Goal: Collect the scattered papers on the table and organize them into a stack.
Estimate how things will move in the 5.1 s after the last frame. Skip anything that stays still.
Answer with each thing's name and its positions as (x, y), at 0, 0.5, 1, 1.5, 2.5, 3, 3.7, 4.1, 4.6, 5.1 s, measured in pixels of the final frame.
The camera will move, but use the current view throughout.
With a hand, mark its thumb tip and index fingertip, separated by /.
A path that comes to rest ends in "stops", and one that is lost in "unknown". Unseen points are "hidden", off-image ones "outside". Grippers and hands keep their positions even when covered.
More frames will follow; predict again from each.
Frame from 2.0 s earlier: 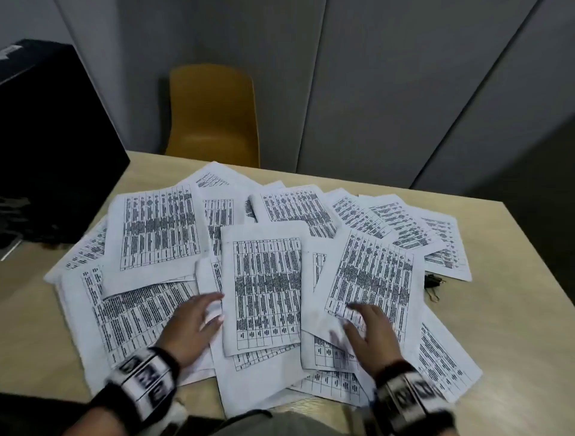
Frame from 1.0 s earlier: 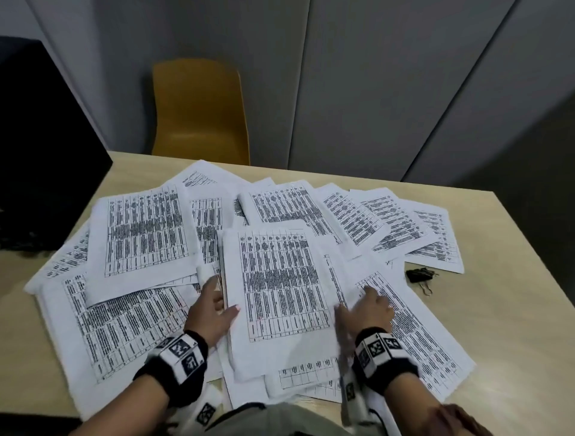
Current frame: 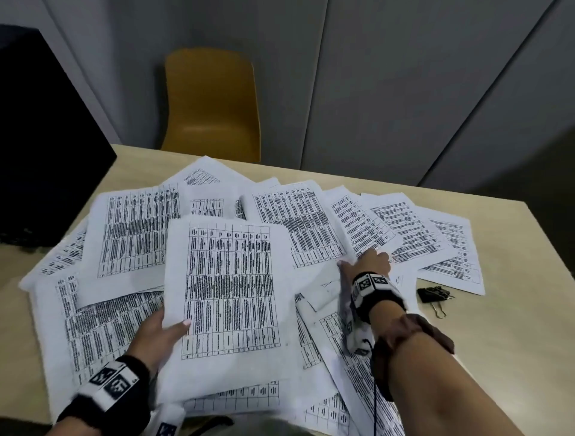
stack of printed papers: (230, 304) (244, 294) (242, 293) (251, 300) (281, 293) (273, 297) stops
printed table sheet: (230, 297) (242, 287) (242, 287) (251, 293) hidden hidden hidden hidden hidden hidden
printed table sheet: (301, 225) (299, 251) (302, 251) (309, 264) hidden hidden hidden hidden hidden hidden
printed table sheet: (361, 221) (361, 221) (347, 234) (345, 246) hidden hidden hidden hidden hidden hidden
printed table sheet: (135, 236) (135, 236) (135, 236) (135, 236) (161, 238) (194, 246) (178, 294) (176, 293) (179, 291) (174, 276)
printed table sheet: (99, 333) (99, 333) (99, 333) (99, 333) (99, 333) (99, 333) (80, 300) (89, 304) (94, 299) (94, 264)
left hand: (188, 321)/(182, 304) (206, 306)/(200, 297) (205, 308)/(195, 294) (209, 314)/(208, 296) (186, 301)/(175, 275) (146, 276)/(113, 260) (133, 328)/(108, 322) (106, 330)/(39, 327) (134, 323)/(103, 323) (120, 325)/(121, 325)
right hand: (340, 261)/(363, 260) (340, 282)/(356, 282) (360, 275)/(374, 265) (337, 291)/(339, 282) (326, 316)/(329, 308) (319, 314)/(322, 309) stops

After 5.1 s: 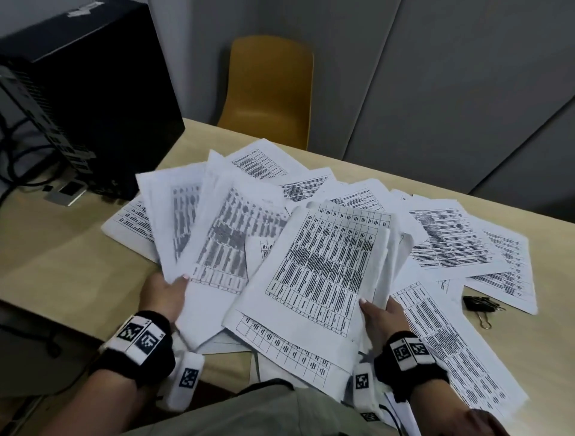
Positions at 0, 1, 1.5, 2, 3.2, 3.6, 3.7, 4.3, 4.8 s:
stack of printed papers: (322, 279) (317, 292) (322, 279) (289, 281) stops
printed table sheet: (229, 243) (271, 238) hidden hidden hidden hidden hidden hidden hidden
printed table sheet: (454, 346) (454, 346) (454, 346) (409, 347) (378, 324) (381, 288) (380, 280) (378, 278) (374, 302)
printed table sheet: (451, 238) (451, 238) (451, 238) (451, 238) (451, 238) (451, 238) (451, 238) (446, 194) (462, 230)
left hand: (183, 276)/(183, 276) (261, 289)/(253, 281) (273, 281)/(263, 266) (250, 287)/(236, 280) (244, 284)/(246, 283) (247, 283)/(242, 287) (252, 279)/(237, 284) (245, 286)/(239, 287) (252, 284)/(243, 291)
right hand: (361, 302)/(364, 295) (338, 296)/(355, 298) (347, 307)/(359, 304) (419, 318)/(458, 301) (432, 315)/(444, 323) (434, 275)/(439, 285) (430, 269)/(455, 278) (414, 252)/(449, 258) (425, 291)/(437, 292)

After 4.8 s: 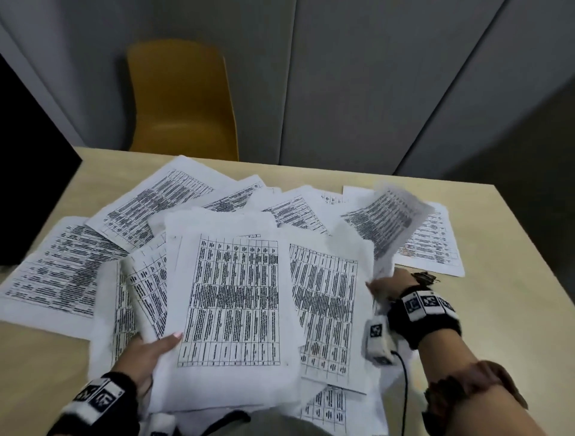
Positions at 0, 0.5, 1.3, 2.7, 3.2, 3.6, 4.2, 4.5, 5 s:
stack of printed papers: (232, 310) (236, 312) (240, 319) (211, 318) (256, 320) (253, 318) (246, 311) (248, 312) (251, 303)
printed table sheet: (325, 306) (331, 314) (336, 327) (297, 275) (259, 322) (253, 321) (247, 310) (249, 309) (252, 304)
printed table sheet: (385, 223) (397, 226) (385, 223) (384, 136) (291, 234) hidden hidden hidden hidden
left hand: (189, 330)/(183, 338) (186, 332)/(179, 334) (189, 336)/(175, 328) (187, 339)/(183, 337) (194, 332)/(184, 342) (190, 338)/(176, 348) (183, 333)/(179, 339) (187, 338)/(183, 335) (202, 315)/(196, 316)
right hand: (368, 283)/(380, 279) (379, 295)/(388, 284) (378, 296)/(382, 293) (381, 254)/(375, 261) (348, 295)/(344, 295) (335, 319)/(341, 324) (330, 294)/(330, 303) (323, 308)/(331, 309) (293, 306)/(302, 292)

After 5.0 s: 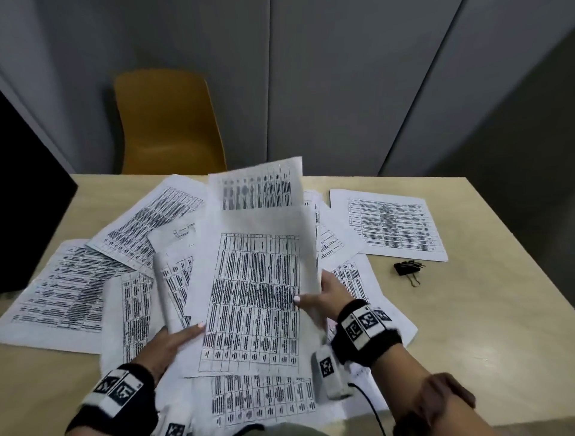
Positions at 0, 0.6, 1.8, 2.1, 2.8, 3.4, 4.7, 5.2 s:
stack of printed papers: (253, 301) (224, 313) (221, 316) (222, 316) (224, 318) (222, 318) (227, 332) (227, 326)
left hand: (208, 315)/(202, 320) (183, 341)/(175, 333) (177, 343)/(174, 334) (178, 346)/(178, 341) (178, 346)/(177, 346) (178, 348)/(177, 346) (180, 351)/(173, 336) (189, 350)/(167, 322)
right hand: (293, 300)/(300, 286) (340, 264)/(342, 281) (349, 291)/(369, 283) (309, 317)/(331, 306) (325, 308)/(337, 303) (408, 244)/(410, 252) (332, 283)/(333, 277) (330, 237)/(355, 229)

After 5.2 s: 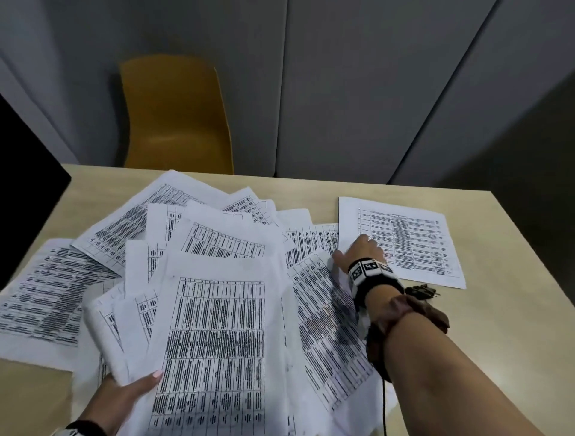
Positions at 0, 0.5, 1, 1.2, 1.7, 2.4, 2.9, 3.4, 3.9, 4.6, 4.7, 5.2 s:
stack of printed papers: (214, 346) (209, 344) (203, 335) (206, 337) (208, 340) (211, 345) (212, 350) (248, 327) (289, 322) (331, 301) stops
printed table sheet: (402, 241) (354, 218) (332, 293) (338, 286) (334, 292) (357, 280) (380, 252) (288, 282) (314, 292) (352, 281) (352, 282) (346, 284)
left hand: (169, 373)/(149, 338) (156, 368)/(150, 339) (150, 368)/(157, 360) (151, 369)/(158, 356) (152, 368)/(155, 357) (158, 369)/(159, 355) (160, 371)/(161, 356) (169, 361)/(177, 346) (220, 338)/(215, 330) (134, 330)/(111, 313) (112, 340)/(63, 331) (165, 350)/(151, 341)
right hand: (334, 251)/(362, 243) (342, 254)/(335, 241) (358, 367)/(345, 359) (356, 326)/(394, 302) (333, 350)/(380, 297) (376, 344)/(379, 338) (363, 312)/(368, 309) (310, 337)/(324, 320) (326, 351)/(333, 340) (345, 348)/(355, 350) (346, 347)/(353, 353) (345, 351)/(358, 347)

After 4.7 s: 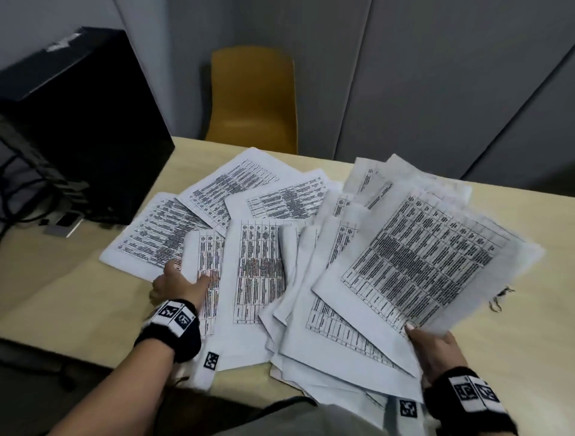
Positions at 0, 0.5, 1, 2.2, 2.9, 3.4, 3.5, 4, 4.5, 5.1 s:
stack of printed papers: (395, 283) (392, 285) (390, 286) (390, 283) (388, 285) (384, 285) (384, 284) (379, 290) (361, 304) (365, 300)
printed table sheet: (422, 263) (415, 265) (412, 270) (411, 266) (406, 270) (402, 267) (402, 266) (415, 271) (444, 267) (456, 267)
left hand: (206, 276)/(172, 262) (246, 292)/(234, 283) (181, 258)/(124, 267) (229, 276)/(204, 278) (220, 292)/(213, 296) (109, 244)/(114, 261) (111, 222)/(118, 238) (277, 278)/(268, 280) (298, 283)/(288, 280) (241, 235)/(222, 224)
right hand: (406, 326)/(412, 333) (404, 329)/(417, 330) (398, 324)/(424, 333) (395, 328)/(407, 331) (406, 328)/(419, 328) (399, 328)/(408, 331) (397, 327)/(409, 329) (396, 326)/(407, 331) (396, 329)/(401, 325) (396, 322)/(415, 324)

